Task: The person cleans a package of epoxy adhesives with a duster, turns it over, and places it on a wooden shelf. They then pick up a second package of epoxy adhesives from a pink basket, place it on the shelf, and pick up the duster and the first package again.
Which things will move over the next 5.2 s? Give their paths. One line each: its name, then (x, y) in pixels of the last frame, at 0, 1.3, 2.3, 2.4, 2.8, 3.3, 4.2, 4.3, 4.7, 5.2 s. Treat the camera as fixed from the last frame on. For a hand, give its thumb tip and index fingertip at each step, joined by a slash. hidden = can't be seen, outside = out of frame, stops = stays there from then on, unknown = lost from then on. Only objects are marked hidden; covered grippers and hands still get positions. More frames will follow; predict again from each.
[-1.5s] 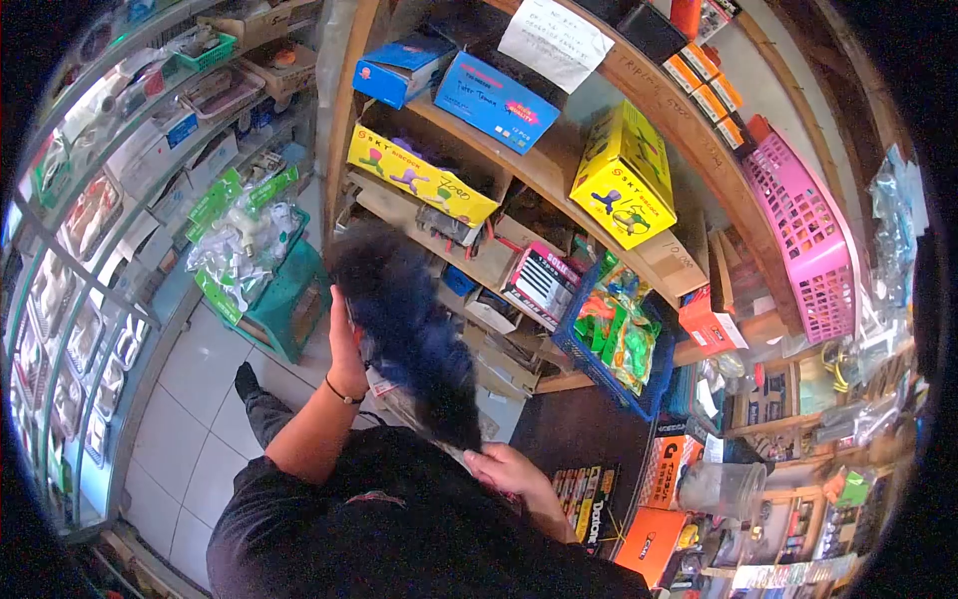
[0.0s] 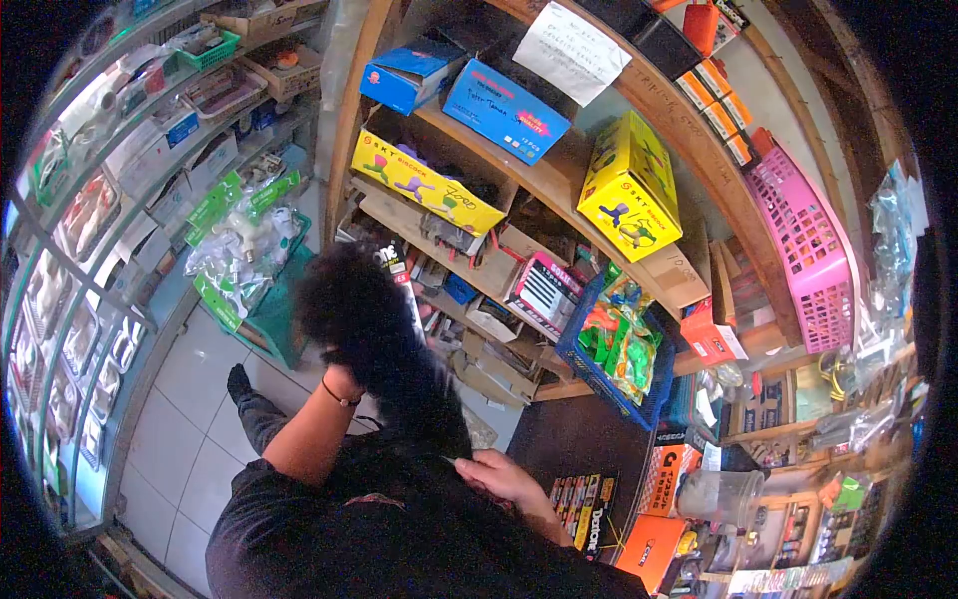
black feather duster with pink handle: (392, 367) (571, 406) (509, 378) (581, 367) (460, 381) (491, 380) (452, 415) (455, 396) (477, 388) (500, 403)
Dextone epoxy adhesive package: (400, 292) (545, 385) (575, 325) (538, 337) (450, 458) (425, 386) (511, 383) (427, 388) (391, 396) (416, 393)
left hand: (344, 281)/(404, 277) (535, 353)/(548, 358) (541, 283)/(599, 295) (482, 262)/(568, 268) (383, 289)/(533, 296) (335, 328)/(458, 286) (385, 343)/(552, 337) (353, 336)/(499, 314) (318, 331)/(441, 295) (330, 326)/(462, 302)
right hand: (457, 459)/(468, 479) (568, 484)/(568, 499) (543, 505)/(546, 532) (543, 504)/(546, 534) (486, 523)/(494, 544) (487, 530)/(492, 542) (493, 537)/(500, 543) (495, 532)/(502, 542) (487, 528)/(494, 543) (482, 542)/(481, 550)

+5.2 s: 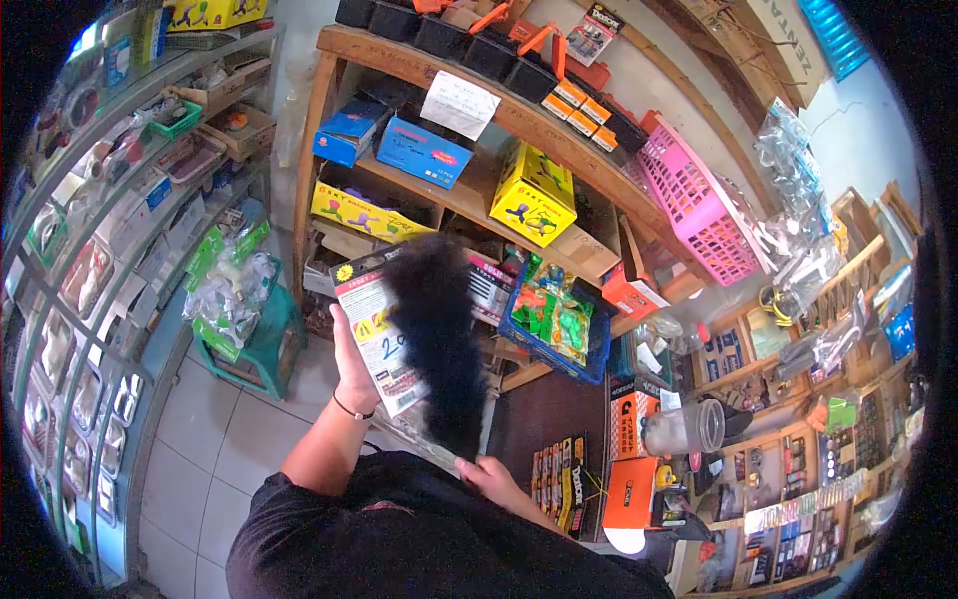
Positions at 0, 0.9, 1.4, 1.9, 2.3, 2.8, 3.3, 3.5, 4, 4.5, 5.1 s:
black feather duster with pink handle: (446, 356) (433, 356) (447, 344) (393, 365) (423, 359) (464, 345) (390, 357) (357, 392) (373, 374) (414, 353) (386, 356)
Dextone epoxy adhesive package: (383, 332) (375, 335) (373, 332) (362, 368) (371, 349) (393, 331) (369, 339) (387, 315) (404, 315) (367, 334) (386, 302)
left hand: (332, 299)/(401, 279) (325, 302)/(384, 279) (310, 304)/(374, 276) (317, 311)/(394, 288) (325, 307)/(386, 283) (332, 305)/(392, 287) (333, 295)/(404, 275) (334, 297)/(394, 281) (334, 296)/(406, 275) (325, 292)/(388, 273) (327, 297)/(394, 273)
right hand: (455, 463)/(460, 478) (457, 463)/(464, 482) (459, 458)/(465, 481) (459, 457)/(471, 478) (458, 469)/(473, 488) (468, 460)/(479, 485) (457, 452)/(469, 476) (444, 469)/(461, 481) (448, 461)/(462, 478) (451, 454)/(468, 476) (440, 456)/(459, 473)

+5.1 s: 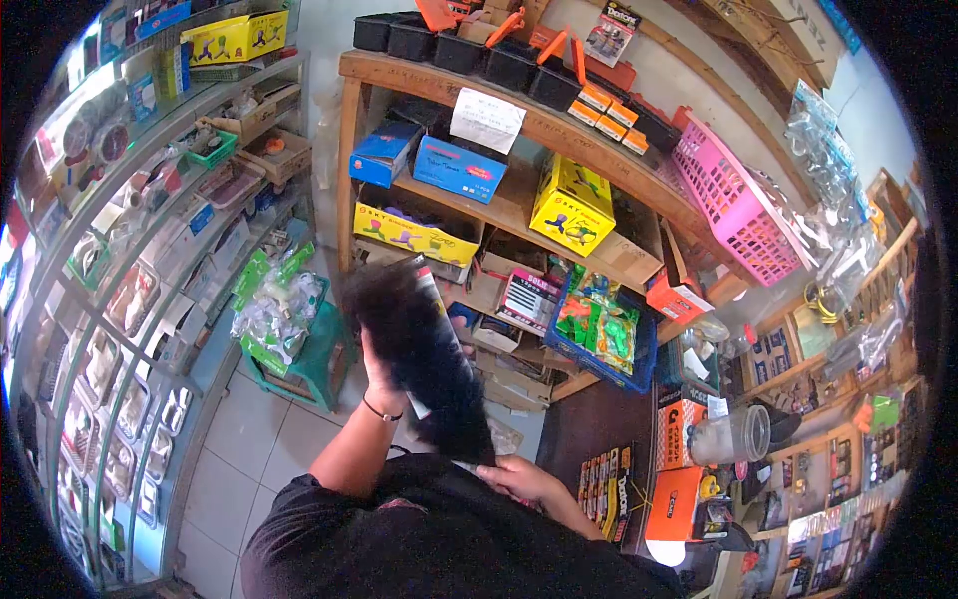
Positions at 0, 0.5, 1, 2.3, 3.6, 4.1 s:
black feather duster with pink handle: (428, 371) (454, 357) (467, 354) (442, 376) (479, 378) (472, 386)
Dextone epoxy adhesive package: (422, 322) (407, 345) (413, 348) (404, 379) (546, 333) (601, 334)
left hand: (365, 319)/(430, 293) (363, 314)/(430, 294) (359, 314)/(430, 289) (372, 322)/(429, 302) (471, 340)/(542, 314) (591, 312)/(601, 319)
right hand: (479, 469)/(498, 485) (484, 461)/(501, 483) (491, 460)/(503, 480) (492, 462)/(509, 481) (538, 474)/(547, 489) (522, 474)/(518, 483)

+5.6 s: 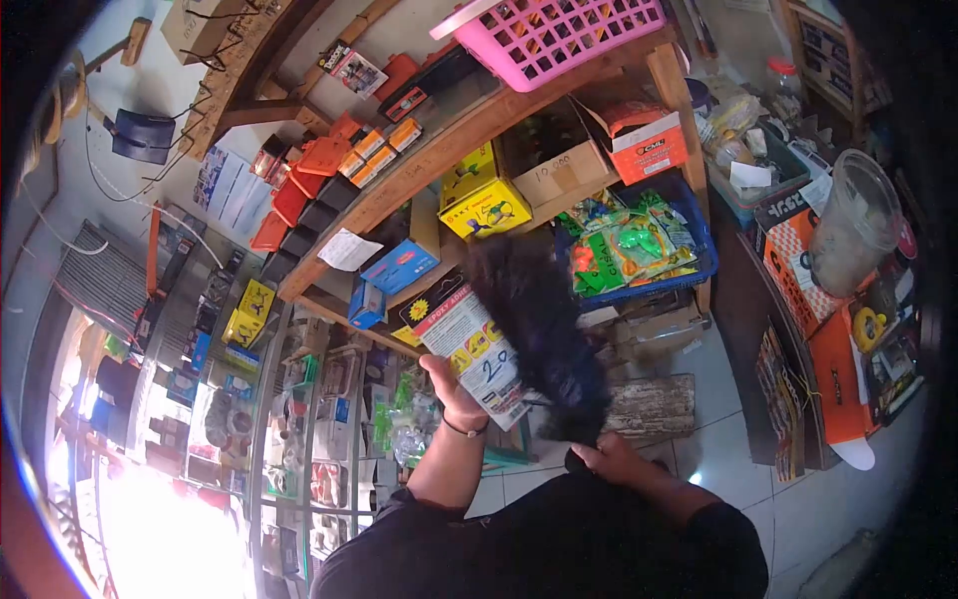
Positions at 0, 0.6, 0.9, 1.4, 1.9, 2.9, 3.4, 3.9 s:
black feather duster with pink handle: (551, 347) (477, 408) (484, 393) (469, 401) (493, 380) (484, 395) (522, 362) (479, 411)
Dextone epoxy adhesive package: (476, 352) (501, 327) (508, 320) (496, 328) (496, 313) (481, 332) (459, 373) (442, 347)
left hand: (408, 359)/(469, 301) (459, 328)/(525, 307) (459, 318)/(529, 298) (437, 330)/(501, 294) (427, 334)/(485, 292) (402, 362)/(489, 300) (400, 373)/(465, 314) (380, 382)/(444, 321)
right hand: (577, 449)/(593, 461) (578, 461)/(594, 461) (580, 462)/(596, 460) (566, 467)/(583, 465) (568, 456)/(583, 460) (577, 447)/(591, 448) (572, 457)/(582, 462) (559, 453)/(578, 454)

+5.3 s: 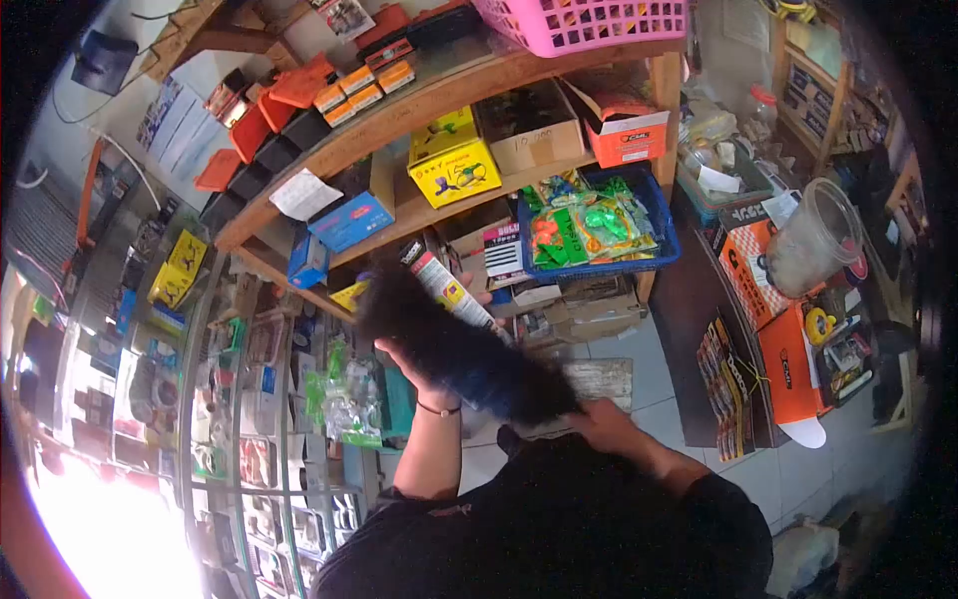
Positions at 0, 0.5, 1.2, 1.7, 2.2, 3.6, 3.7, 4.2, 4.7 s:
black feather duster with pink handle: (474, 362) (494, 340) (462, 387) (470, 351) (511, 306) (455, 164) (449, 159) (415, 163) (415, 163)
Dextone epoxy adhesive package: (446, 294) (449, 338) (479, 304) (481, 277) (445, 301) (334, 352) (330, 363) (333, 346) (246, 187)
left hand: (373, 342)/(441, 270) (403, 324)/(422, 284) (414, 300)/(471, 260) (418, 273)/(470, 241) (386, 287)/(415, 245) (309, 345)/(335, 327) (306, 355)/(331, 338) (311, 335)/(333, 319) (244, 187)/(249, 147)
right hand: (558, 427)/(564, 417) (564, 427)/(572, 434) (580, 406)/(583, 411) (571, 412)/(576, 419) (559, 410)/(569, 423) (438, 161)/(448, 144) (428, 157)/(442, 138) (387, 196)/(395, 165) (254, 221)/(241, 163)

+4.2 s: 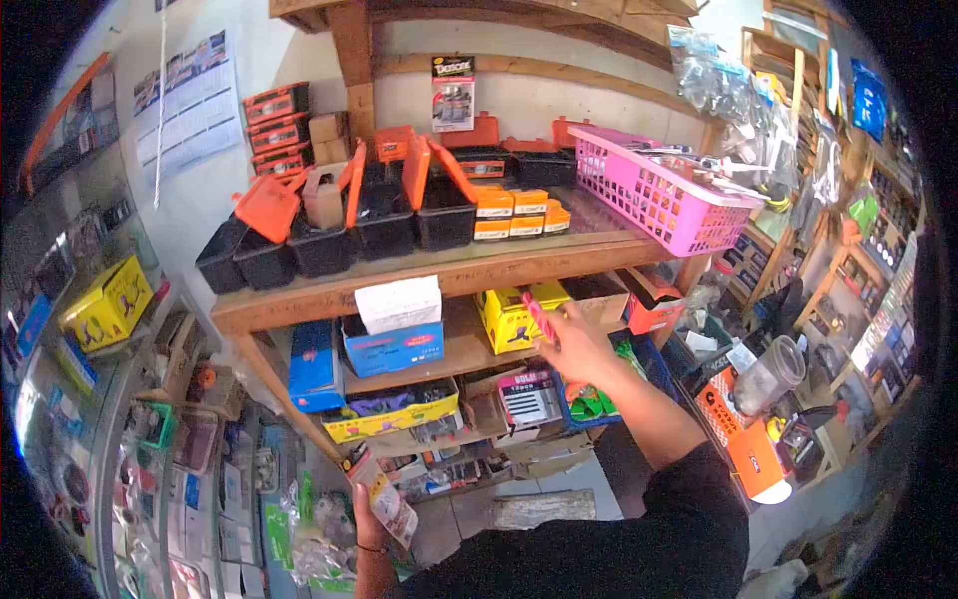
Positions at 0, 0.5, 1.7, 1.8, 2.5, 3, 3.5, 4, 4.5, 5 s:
Dextone epoxy adhesive package: (385, 499) (551, 302) (599, 68) (598, 58) (560, 78) (537, 92) (502, 93) (481, 95) (465, 86) (465, 82)
left hand: (356, 484)/(375, 464) (585, 308)/(497, 228) (566, 16)/(553, 8) (579, 5)/outside (542, 27)/(530, 27) (484, 91)/(491, 58) (461, 38)/(496, 2) (463, 38)/(504, 10) (457, 22)/(489, 0) (449, 32)/(485, 4)
right hand: (540, 345)/(548, 312) (572, 360)/(572, 267) (619, 117)/(627, 27) (617, 102)/(622, 18) (544, 104)/(563, 37) (532, 112)/(530, 61) (495, 108)/(498, 67) (467, 112)/(471, 75) (450, 98)/(456, 61) (447, 96)/(452, 62)

